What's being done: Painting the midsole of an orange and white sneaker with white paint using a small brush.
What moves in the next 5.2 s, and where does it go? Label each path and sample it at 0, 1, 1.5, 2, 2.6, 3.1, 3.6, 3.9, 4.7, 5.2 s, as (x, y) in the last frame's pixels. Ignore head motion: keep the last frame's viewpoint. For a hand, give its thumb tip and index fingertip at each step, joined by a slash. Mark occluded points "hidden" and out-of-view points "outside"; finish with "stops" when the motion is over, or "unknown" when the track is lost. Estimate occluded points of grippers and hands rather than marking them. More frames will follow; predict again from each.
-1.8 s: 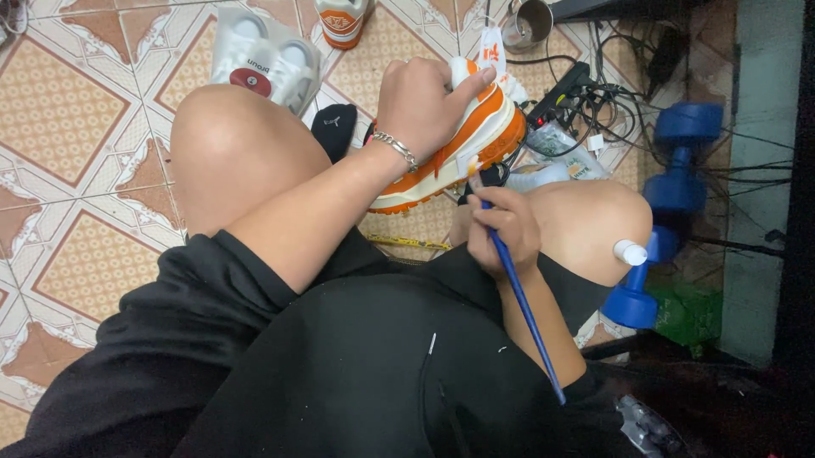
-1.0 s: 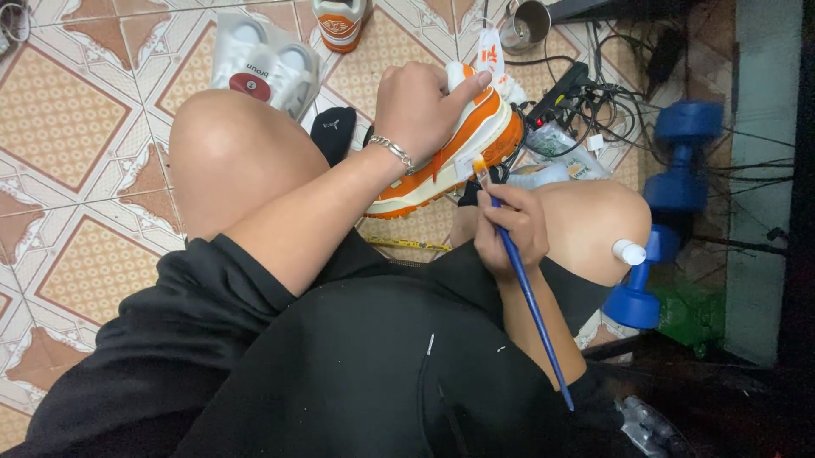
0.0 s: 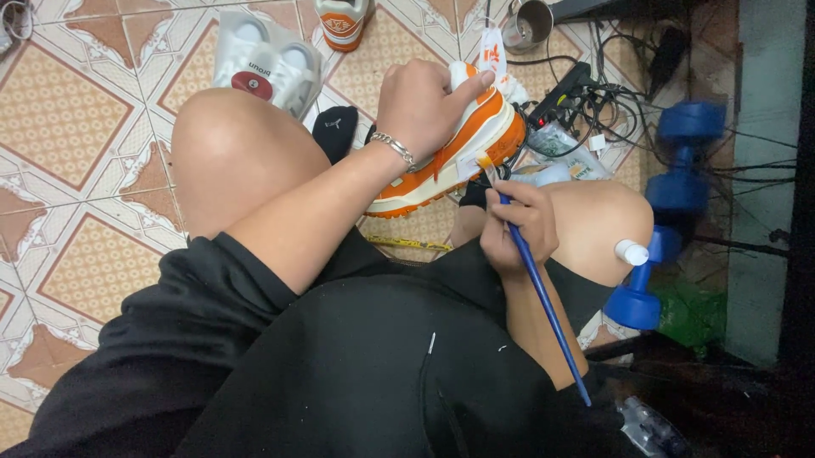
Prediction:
blue-handled paintbrush: (534, 276) (511, 276) (509, 268) (517, 269) (536, 271) (533, 275) (549, 269) (506, 284) (506, 286) (527, 277)
left hand: (485, 74)/(437, 116) (491, 81)/(441, 116) (495, 87)/(445, 113) (497, 92)/(446, 114) (495, 94)/(446, 119) (492, 94)/(443, 119) (493, 92)/(443, 118) (488, 88)/(439, 117) (485, 74)/(436, 117) (481, 68)/(435, 112)
right hand: (489, 190)/(501, 209) (460, 200)/(472, 211) (475, 184)/(486, 199) (479, 182)/(486, 198) (485, 187)/(496, 204) (486, 190)/(493, 206) (507, 181)/(513, 198) (460, 206)/(467, 218) (462, 204)/(471, 218) (483, 193)/(495, 206)

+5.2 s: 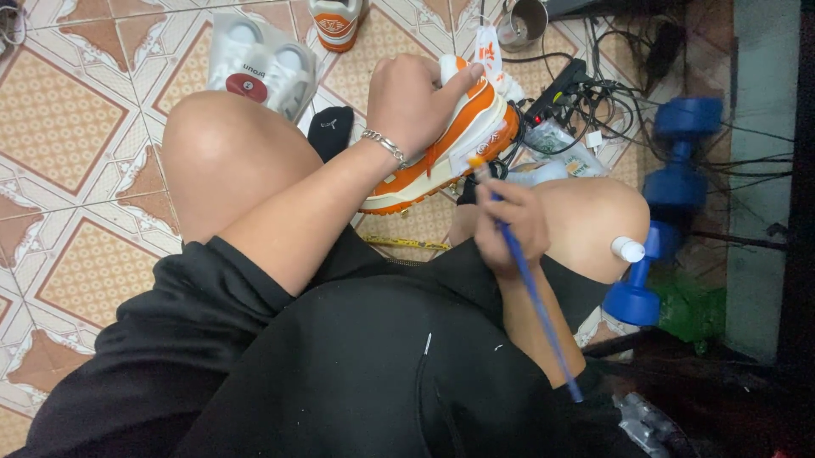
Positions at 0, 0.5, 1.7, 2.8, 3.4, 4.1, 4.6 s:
blue-handled paintbrush: (525, 274) (536, 266) (511, 267) (510, 265) (511, 265) (526, 270) (518, 267)

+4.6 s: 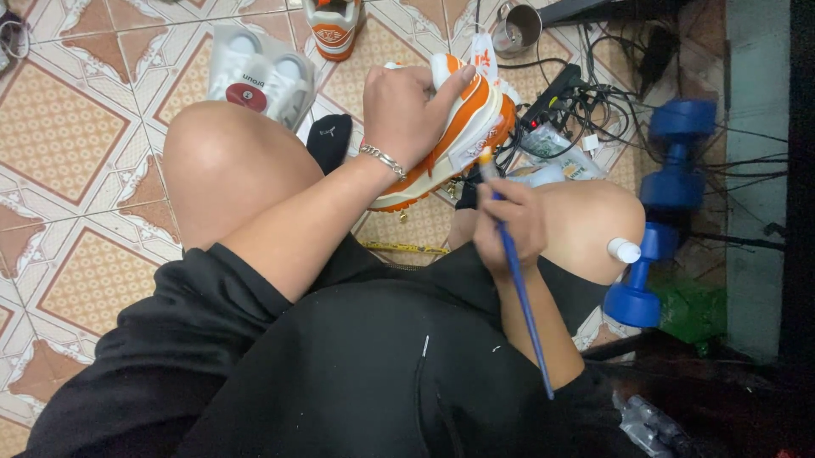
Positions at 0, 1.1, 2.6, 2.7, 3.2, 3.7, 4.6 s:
blue-handled paintbrush: (516, 270) (524, 275) (518, 274) (524, 282) (666, 354) (766, 371) (756, 386)
left hand: (466, 68)/(423, 117) (468, 70)/(423, 121) (456, 64)/(422, 119) (453, 62)/(421, 118) (451, 74)/(430, 114) (462, 95)/(444, 117) (463, 95)/(445, 115)
right hand: (482, 188)/(490, 205) (485, 190)/(493, 208) (480, 192)/(487, 209) (476, 197)/(488, 214) (604, 239)/(637, 291) (690, 285)/(730, 319) (673, 264)/(705, 292)

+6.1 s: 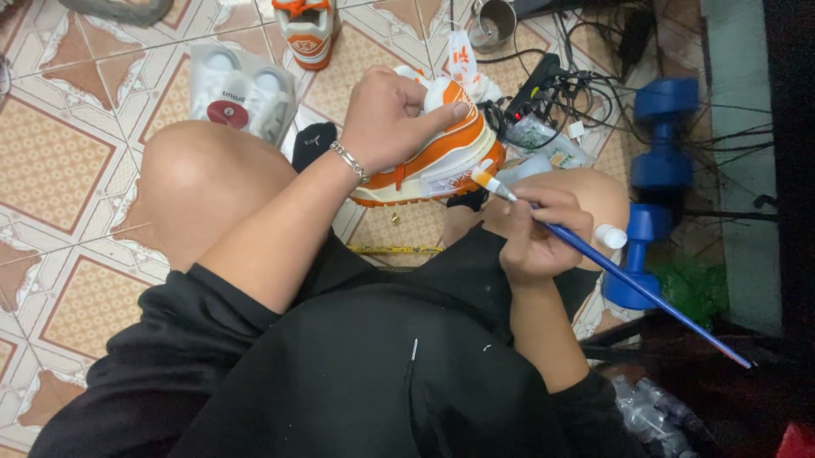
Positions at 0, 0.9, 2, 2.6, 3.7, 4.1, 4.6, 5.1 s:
blue-handled paintbrush: (607, 265) (559, 283) (539, 272) (516, 280) (521, 279) (539, 272) (529, 288) (525, 278)
left hand: (458, 108)/(402, 135) (451, 89)/(407, 126) (444, 78)/(406, 120) (444, 77)/(403, 118) (451, 84)/(402, 120) (453, 88)/(401, 119) stops
right hand: (519, 201)/(546, 213) (494, 201)/(516, 217) (484, 201)/(507, 219) (469, 196)/(483, 210) (477, 192)/(474, 201) (489, 183)/(499, 199) (470, 202)/(480, 217) (476, 190)/(485, 205)

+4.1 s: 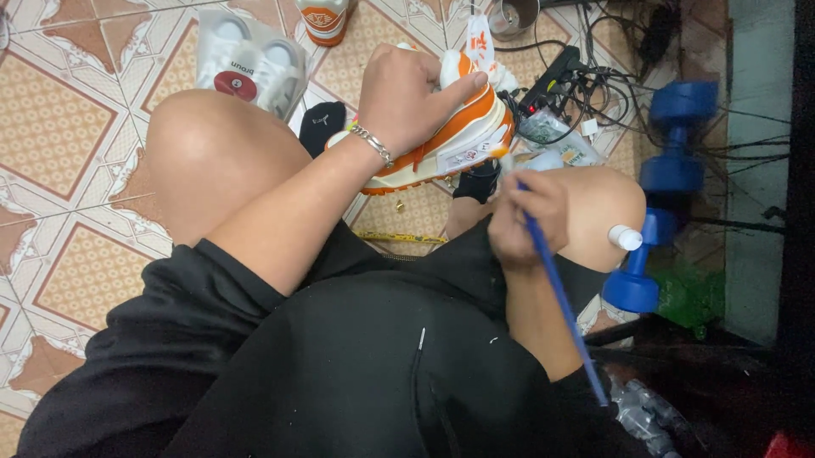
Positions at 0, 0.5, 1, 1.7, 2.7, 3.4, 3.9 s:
blue-handled paintbrush: (550, 271) (539, 286) (535, 276) (543, 281) (554, 260) (544, 268) (532, 261)
right hand: (505, 176)/(515, 194) (484, 195)/(494, 210) (492, 183)/(501, 199) (496, 186)/(508, 204) (498, 174)/(519, 188) (492, 177)/(512, 195) (492, 168)/(506, 185)

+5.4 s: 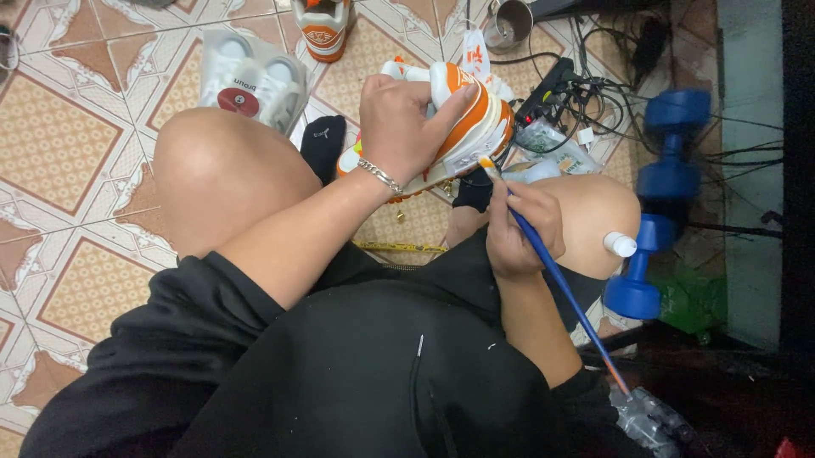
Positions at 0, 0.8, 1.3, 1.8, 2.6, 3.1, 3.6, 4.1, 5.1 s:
blue-handled paintbrush: (554, 271) (541, 273) (524, 275) (552, 272) (542, 273) (530, 276) (531, 277) (540, 282) (527, 272)
left hand: (468, 92)/(426, 127) (454, 68)/(411, 117) (453, 67)/(411, 117) (460, 71)/(414, 116) (459, 70)/(412, 118) (457, 68)/(416, 118) stops
right hand: (498, 184)/(515, 201) (482, 193)/(497, 207) (473, 195)/(485, 207) (485, 193)/(502, 206) (474, 197)/(490, 209) (472, 194)/(489, 208) (472, 196)/(489, 210) (477, 197)/(493, 213) (473, 194)/(486, 209)

